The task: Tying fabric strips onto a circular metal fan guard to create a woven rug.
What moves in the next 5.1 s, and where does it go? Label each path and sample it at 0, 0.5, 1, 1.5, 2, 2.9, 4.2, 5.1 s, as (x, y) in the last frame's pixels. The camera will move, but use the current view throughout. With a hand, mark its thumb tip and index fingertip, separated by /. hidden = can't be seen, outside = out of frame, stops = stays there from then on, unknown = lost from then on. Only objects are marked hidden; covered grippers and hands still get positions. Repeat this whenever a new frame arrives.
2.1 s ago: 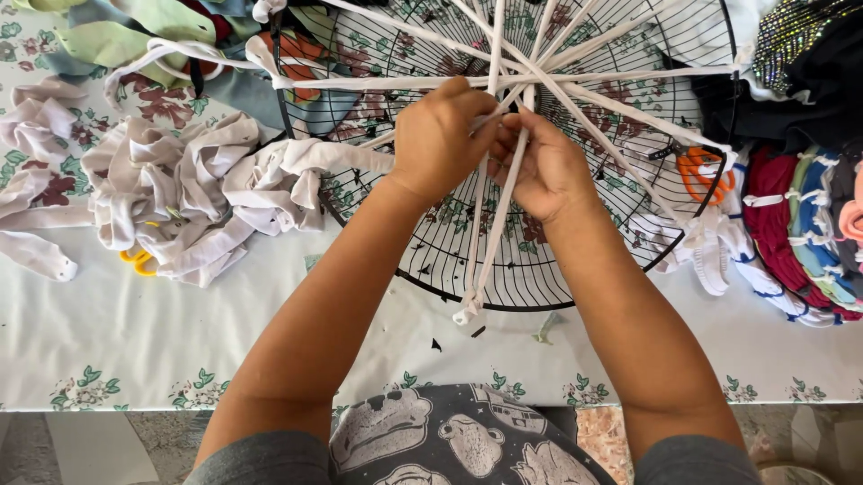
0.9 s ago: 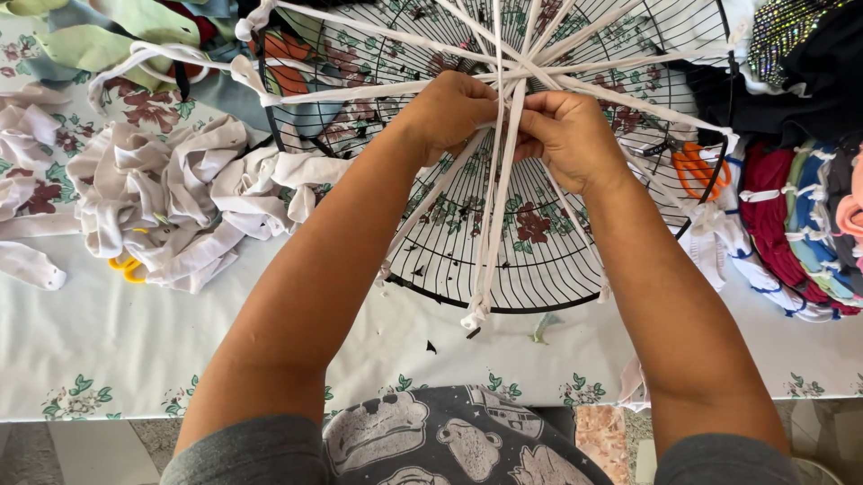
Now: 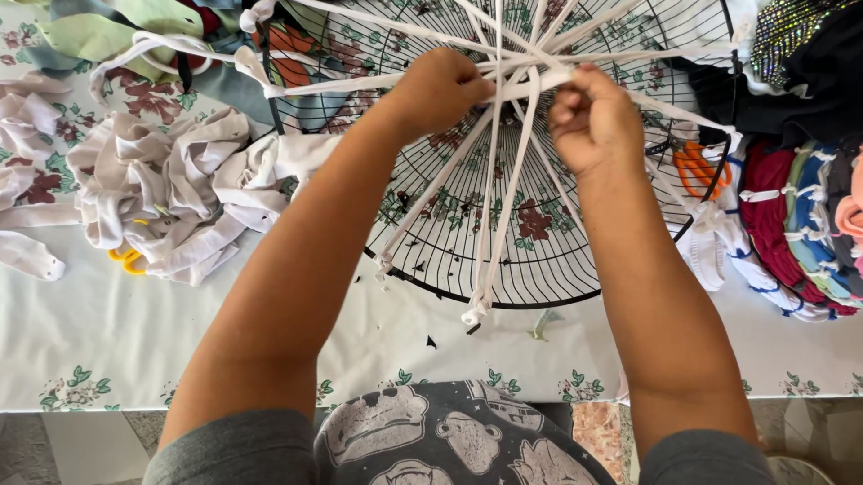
black wire fan guard with white fabric spokes: (502, 86) (504, 85) (501, 88) (501, 86) (495, 93) (512, 90) (514, 83) (523, 74)
long white fabric strip: (519, 89) (362, 144) (379, 157) (372, 156) (355, 187) (533, 117) (521, 101) (537, 51)
left hand: (488, 91)/(480, 101) (539, 62)/(546, 23) (553, 74)/(547, 67) (534, 68)/(529, 67) (534, 72)/(528, 72) (505, 152)/(468, 168) (519, 123)/(497, 150) (542, 73)/(530, 84)
right hand: (577, 73)/(585, 67) (572, 65)/(592, 33) (553, 70)/(555, 65) (556, 66)/(551, 75) (542, 72)/(540, 84) (636, 40)/(632, 42) (565, 8)/(576, 19) outside/(552, 19)

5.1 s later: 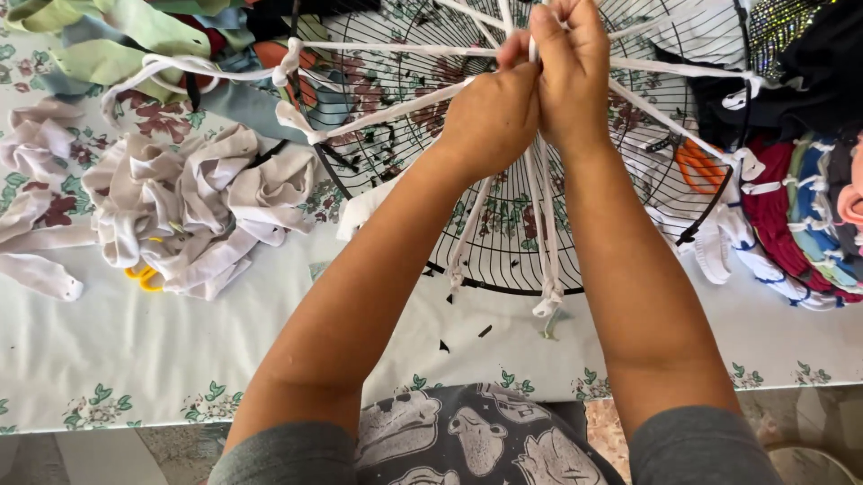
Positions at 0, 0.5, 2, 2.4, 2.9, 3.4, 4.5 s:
long white fabric strip: (534, 61) (533, 116) (569, 111) (541, 60) (556, 100) (552, 81) (508, 88)
left hand: (539, 82)/(528, 93) (531, 136)/(516, 161) (565, 142)/(546, 170) (543, 82)/(538, 99) (546, 145)/(535, 170) (546, 137)/(533, 162) (543, 104)/(540, 107)
right hand: (554, 9)/(548, 29) (568, 18)/(577, 28) (614, 11)/(624, 11) (548, 17)/(555, 27) (590, 12)/(600, 19) (599, 1)/(607, 12) (506, 66)/(522, 66)

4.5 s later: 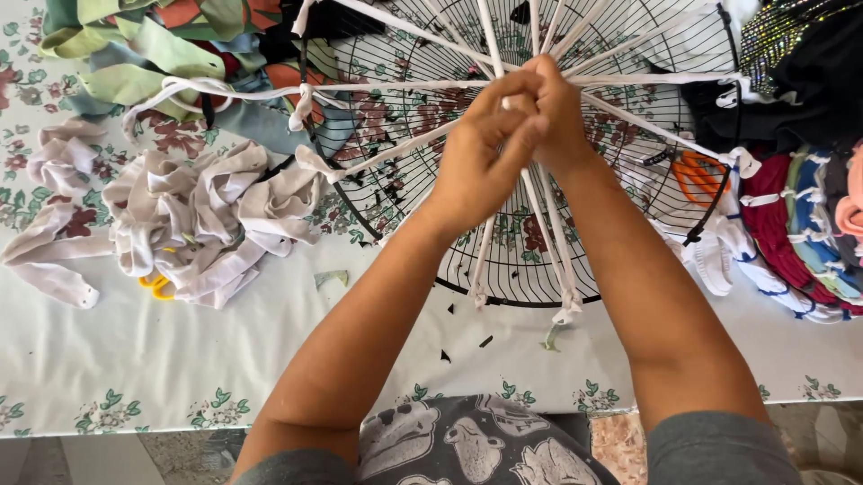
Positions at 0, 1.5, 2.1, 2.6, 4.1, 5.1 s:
long white fabric strip: (512, 105) (537, 99) (539, 100) (544, 100) (528, 119) (541, 98)
left hand: (546, 122)/(543, 124) (530, 93)/(523, 88) (531, 103)/(528, 94) (536, 99)/(542, 87) (524, 112)/(527, 104) (544, 98)/(544, 88)
right hand: (511, 83)/(526, 83) (553, 86)/(546, 90) (554, 99)/(552, 92) (548, 103)/(553, 97) (539, 108)/(585, 50) (562, 84)/(557, 87)

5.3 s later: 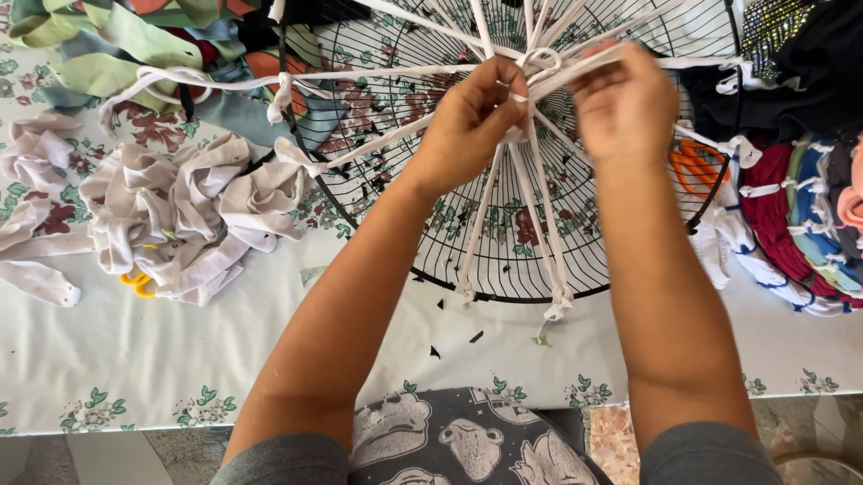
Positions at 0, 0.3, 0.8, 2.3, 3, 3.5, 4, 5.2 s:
black wire fan guard with white fabric spokes: (512, 86) (512, 86) (512, 86) (512, 86) (512, 86) (521, 112) (515, 110) (525, 117)
long white fabric strip: (553, 81) (562, 87) (611, 58) (587, 59) (587, 69) (596, 109) (531, 91) (552, 102)
left hand: (519, 103)/(520, 93) (527, 114)/(529, 107) (506, 94)/(508, 89) (555, 56)/(556, 19) (566, 71)/(566, 52) (501, 124)/(498, 114) (507, 135)/(492, 108) (526, 104)/(520, 88)
right hand: (626, 45)/(614, 44) (597, 46)/(608, 32) outside/(738, 27) (612, 22)/(609, 31) (622, 3)/(620, 30) (651, 21)/(653, 29) (534, 110)/(535, 98) (539, 116)/(540, 104)

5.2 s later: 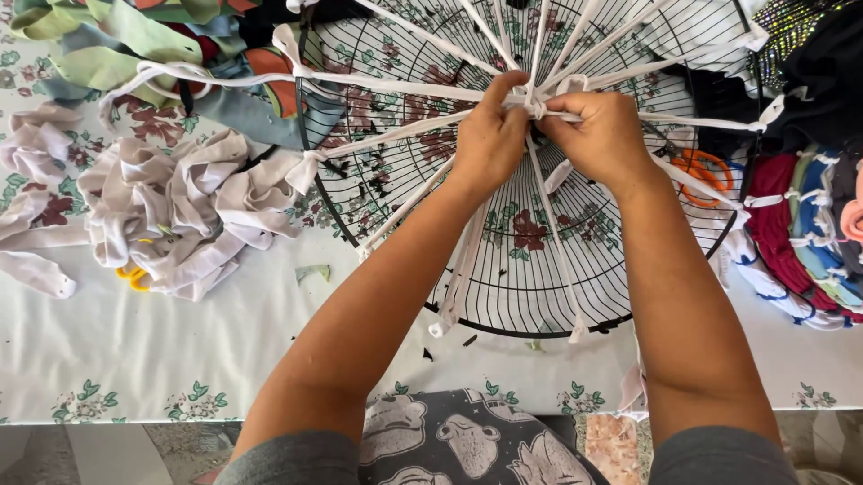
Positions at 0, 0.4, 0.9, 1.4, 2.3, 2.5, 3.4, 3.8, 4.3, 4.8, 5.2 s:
long white fabric strip: (556, 105) (555, 110) (579, 152) (569, 153) (574, 103) (560, 105) (547, 84) (561, 135) (540, 149) (577, 111) (510, 221)
left hand: (530, 106)/(524, 90) (527, 101)/(516, 102) (526, 113)/(520, 70) (529, 109)/(528, 92) (527, 99)/(536, 118) (517, 109)/(526, 115) (521, 105)/(532, 115) (522, 120)/(521, 122) (515, 121)/(516, 123) (511, 123)/(507, 133) (512, 128)/(505, 135)
right hand: (542, 118)/(543, 107) (548, 118)/(551, 117) (563, 97)/(557, 101) (541, 89)/(551, 115) (568, 118)/(590, 74) (557, 124)/(560, 102) (572, 72)/(559, 66) (603, 125)/(594, 130) (554, 182)/(535, 150) (625, 81)/(625, 69) (521, 177)/(523, 164)

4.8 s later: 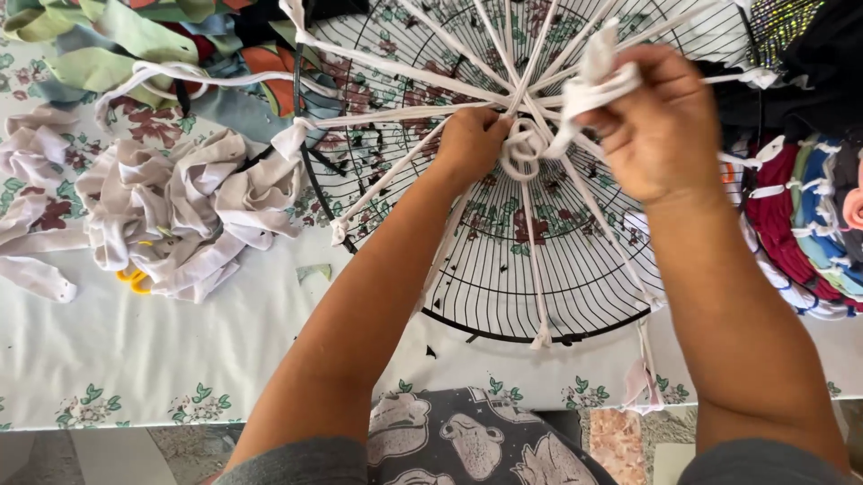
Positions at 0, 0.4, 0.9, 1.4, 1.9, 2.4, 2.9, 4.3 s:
long white fabric strip: (573, 108) (508, 219) (513, 201) (505, 192) (511, 177) (513, 172) (518, 167) (598, 102)
right hand: (621, 77)/(621, 64) (519, 174)/(520, 161) (520, 243)/(522, 192) (484, 231)/(504, 172) (512, 183)/(497, 160) (511, 182)/(497, 167) (520, 166)/(520, 137) (505, 134)/(495, 121)

